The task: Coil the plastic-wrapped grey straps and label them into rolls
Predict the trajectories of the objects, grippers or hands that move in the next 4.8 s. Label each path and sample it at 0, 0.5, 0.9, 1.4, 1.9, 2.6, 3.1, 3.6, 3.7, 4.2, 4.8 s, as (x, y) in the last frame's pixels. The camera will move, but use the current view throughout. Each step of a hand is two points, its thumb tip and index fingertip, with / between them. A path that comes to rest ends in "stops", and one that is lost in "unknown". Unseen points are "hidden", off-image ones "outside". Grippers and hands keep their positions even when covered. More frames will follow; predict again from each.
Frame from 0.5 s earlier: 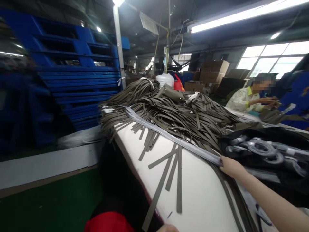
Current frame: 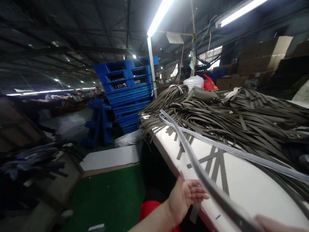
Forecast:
plastic-wrapped grey strap: (191, 158) (144, 189) (176, 224) outside (176, 218) outside outside outside outside (178, 224) (165, 211)
left hand: (179, 172)/(203, 186) (96, 178)/(108, 162) (174, 207)/(185, 230) outside (175, 194)/(177, 187) outside (178, 224)/outside outside outside outside/(179, 213) (151, 196)/(172, 200)

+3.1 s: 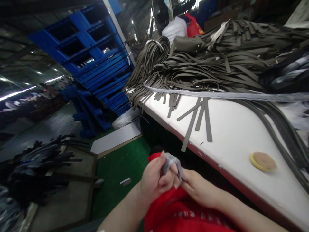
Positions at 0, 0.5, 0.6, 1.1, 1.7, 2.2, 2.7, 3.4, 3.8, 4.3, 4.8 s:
plastic-wrapped grey strap: (173, 166) (185, 161) (179, 171) (169, 156) (157, 153) (168, 165) (147, 149) (184, 154) (181, 177) (190, 163) (204, 190)
left hand: (164, 152)/(176, 172) (178, 164)/(177, 182) (177, 161)/(182, 188) (171, 159)/(169, 149) (136, 141)/(158, 140) (163, 155)/(169, 180) (130, 137)/(142, 147) (192, 167)/(186, 160) (180, 170)/(173, 186) (178, 156)/(191, 160) (201, 172)/(206, 167)
right hand: (179, 182)/(174, 186) (197, 158)/(194, 149) (196, 171)/(182, 152) (191, 182)/(191, 196) (168, 195)/(171, 206) (186, 169)/(178, 152) (181, 166)/(180, 173) (196, 162)/(195, 177) (196, 182)/(194, 182) (196, 166)/(191, 164) (198, 190)/(205, 190)

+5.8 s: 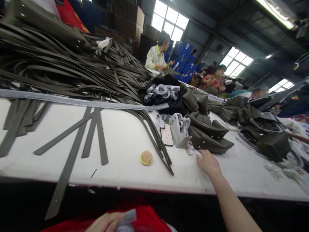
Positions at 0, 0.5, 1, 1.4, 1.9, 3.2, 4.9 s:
white paper label strip: (197, 153) (200, 155) outside outside outside outside hidden
right hand: (198, 155)/(197, 152) (208, 159)/(204, 155) outside outside outside outside (191, 138)/(189, 137)

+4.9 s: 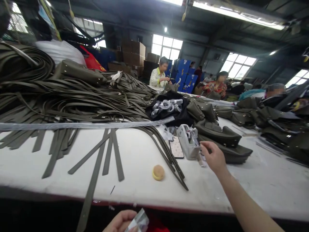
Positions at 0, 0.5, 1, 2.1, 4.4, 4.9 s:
right hand: (199, 149)/(198, 148) (197, 145)/(197, 147) (197, 156)/(200, 161) outside unknown

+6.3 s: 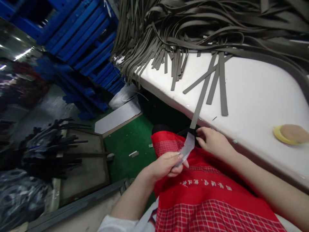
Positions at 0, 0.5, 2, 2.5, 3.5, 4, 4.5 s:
plastic-wrapped grey strap: (186, 148) (198, 140) (174, 135) (196, 152) (174, 127) (188, 146) (167, 121)
left hand: (184, 156)/(188, 168) (184, 141)/(190, 139) (154, 116)/(163, 112) (195, 145)/(198, 168) (165, 121)/(182, 118) (177, 132)/(192, 163) (162, 110)/(171, 110)
right hand: (196, 138)/(194, 134) (218, 148)/(211, 165) (190, 179)/(202, 185) (207, 150)/(193, 133) (193, 174)/(189, 180) (203, 144)/(199, 124) unknown

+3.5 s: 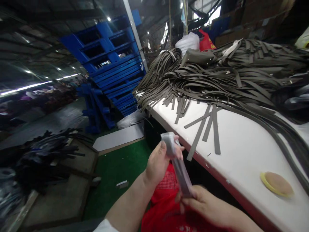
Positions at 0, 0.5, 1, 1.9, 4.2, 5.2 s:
plastic-wrapped grey strap: (174, 151) (183, 173) (169, 145) (203, 175) (227, 214) (222, 215)
left hand: (168, 144)/(180, 145) (175, 156)/(185, 188) (167, 137)/(173, 138) (189, 155)/(202, 168) (227, 201)/(229, 208) (226, 202)/(228, 207)
right hand: (184, 200)/(181, 208) (196, 173)/(195, 155) unknown

